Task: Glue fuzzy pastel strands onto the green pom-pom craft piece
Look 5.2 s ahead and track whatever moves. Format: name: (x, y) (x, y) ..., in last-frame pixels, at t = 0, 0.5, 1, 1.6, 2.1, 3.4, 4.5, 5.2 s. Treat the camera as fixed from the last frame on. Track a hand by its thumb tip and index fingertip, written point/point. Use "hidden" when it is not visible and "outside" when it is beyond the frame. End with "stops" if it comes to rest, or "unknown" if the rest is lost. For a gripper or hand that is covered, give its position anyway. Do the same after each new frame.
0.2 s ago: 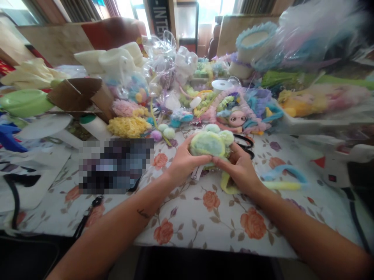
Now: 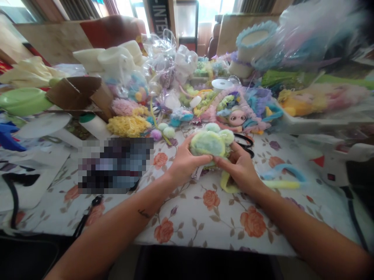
left hand: (215, 155)/(207, 136) (217, 155)/(207, 136) (211, 147)/(209, 136) (216, 156)/(207, 137) (215, 159)/(207, 139) (207, 149)/(209, 136) (215, 159)/(207, 136) (216, 151)/(210, 139)
right hand: (210, 157)/(215, 141) (210, 156)/(217, 141) (216, 153)/(218, 139) (210, 158)/(215, 142) (208, 161)/(214, 143) (216, 156)/(217, 138) (211, 160)/(217, 141) (213, 158)/(216, 141)

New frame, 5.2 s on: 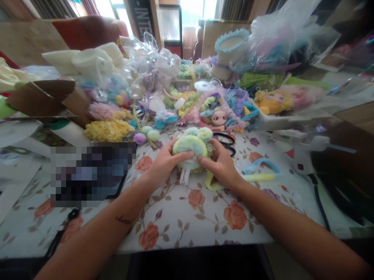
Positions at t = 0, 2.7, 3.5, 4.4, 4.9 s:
green pom-pom craft piece: (192, 147) (174, 144) (177, 148) stops
white hot glue gun: (301, 151) (228, 166) (214, 175) (217, 175) (214, 176)
left hand: (196, 151)/(192, 140) (180, 140)/(172, 136) (187, 142)/(178, 140) stops
right hand: (195, 158)/(199, 141) (210, 178)/(206, 190) (201, 183)/(206, 200) (204, 184)/(213, 210) (201, 186)/(210, 207)

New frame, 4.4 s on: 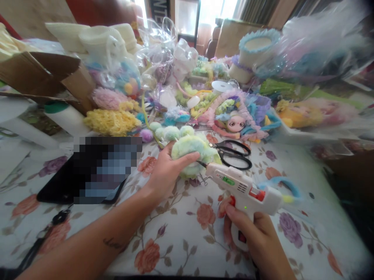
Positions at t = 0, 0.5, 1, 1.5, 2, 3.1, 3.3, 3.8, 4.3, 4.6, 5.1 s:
green pom-pom craft piece: (193, 154) (193, 154) (193, 154) (192, 154) (189, 150) (193, 152) (194, 152) (198, 156) (201, 157) stops
white hot glue gun: (245, 198) (242, 201) (245, 198) (245, 199) (278, 191) (337, 177) stops
left hand: (206, 150)/(193, 143) (205, 150)/(192, 145) (206, 150)/(191, 144) (204, 151)/(191, 142) (200, 149)/(187, 141) (201, 146)/(192, 142) (202, 146)/(196, 142) (208, 154)/(200, 148) (210, 159)/(200, 149) (211, 161)/(199, 152) (212, 162)/(200, 152)
right hand: (221, 202)/(228, 235) (218, 205)/(225, 231) (220, 203)/(228, 232) (220, 202)/(221, 215) (255, 192)/(242, 192) (216, 180)/(217, 191) (206, 158)/(199, 163) (203, 164)/(201, 158) (209, 164)/(205, 155) (210, 164)/(205, 155) (211, 165)/(209, 158)

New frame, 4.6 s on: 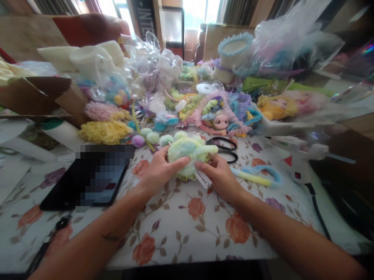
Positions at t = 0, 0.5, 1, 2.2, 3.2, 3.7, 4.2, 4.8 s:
green pom-pom craft piece: (187, 156) (187, 155) (186, 155) (188, 154) (190, 155) (189, 154) (180, 147) (182, 148)
left hand: (195, 158)/(186, 151) (195, 158)/(187, 151) (193, 158)/(186, 147) (194, 157)/(189, 147) (191, 158)/(188, 147) (188, 153)/(186, 143) (181, 148)/(174, 142) (183, 149)/(178, 141)
right hand: (194, 160)/(191, 153) (194, 161)/(194, 155) (190, 162)/(195, 159) (195, 158)/(195, 151) (196, 158)/(194, 152) (197, 155)/(195, 154) (307, 165)/(331, 161) (291, 158)/(308, 169)

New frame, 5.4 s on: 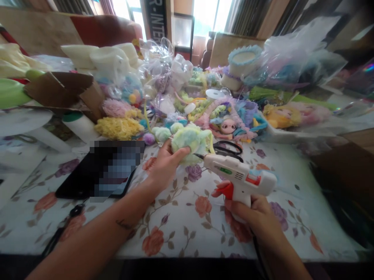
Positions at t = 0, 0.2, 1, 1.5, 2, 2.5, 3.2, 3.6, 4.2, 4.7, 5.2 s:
green pom-pom craft piece: (191, 142) (192, 144) (195, 146) (195, 147) (196, 147) (195, 147) (192, 145) (191, 145) (191, 147) (196, 147) (205, 155)
white hot glue gun: (241, 182) (239, 184) (237, 184) (237, 185) (237, 186) (238, 185) (253, 185) (320, 162) (305, 164) stops
left hand: (192, 146)/(185, 137) (193, 147)/(185, 141) (197, 150)/(191, 142) (197, 150)/(190, 143) (197, 150)/(191, 143) (197, 151)/(191, 144) (196, 150)/(188, 143) (194, 156)/(188, 151) (193, 147)/(188, 141) (197, 146)/(194, 137) (204, 156)/(202, 149)
right hand: (220, 201)/(216, 197) (220, 195)/(218, 204) (216, 193)/(225, 218) (217, 194)/(219, 211) (216, 194)/(219, 211) (218, 192)/(219, 211) (232, 191)/(223, 194) (298, 165)/(303, 175) (289, 170)/(290, 180) (209, 154)/(201, 151) (209, 160)/(211, 152)

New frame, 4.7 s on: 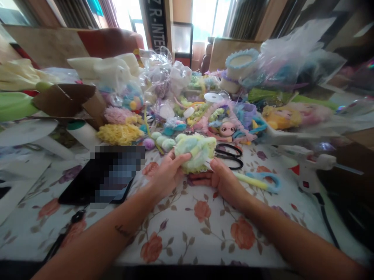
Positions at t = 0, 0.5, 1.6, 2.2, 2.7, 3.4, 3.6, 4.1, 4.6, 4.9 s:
green pom-pom craft piece: (194, 152) (204, 159) (203, 161) (205, 160) (204, 160) (205, 161) (202, 162) stops
left hand: (195, 151)/(193, 141) (202, 160)/(201, 153) (205, 169)/(199, 156) (201, 155)/(202, 155) (205, 170)/(199, 156) (203, 155)/(206, 156) (203, 163)/(200, 155) (199, 171)/(201, 153) (198, 165)/(199, 154) (200, 167)/(199, 154)
right hand: (207, 158)/(200, 156) (207, 164)/(210, 156) (205, 169)/(212, 159) (208, 166)/(213, 158) (206, 166)/(211, 159) (207, 164)/(211, 157) (203, 168)/(208, 158) (200, 171)/(206, 156) (197, 176)/(205, 156) (198, 175)/(206, 158)

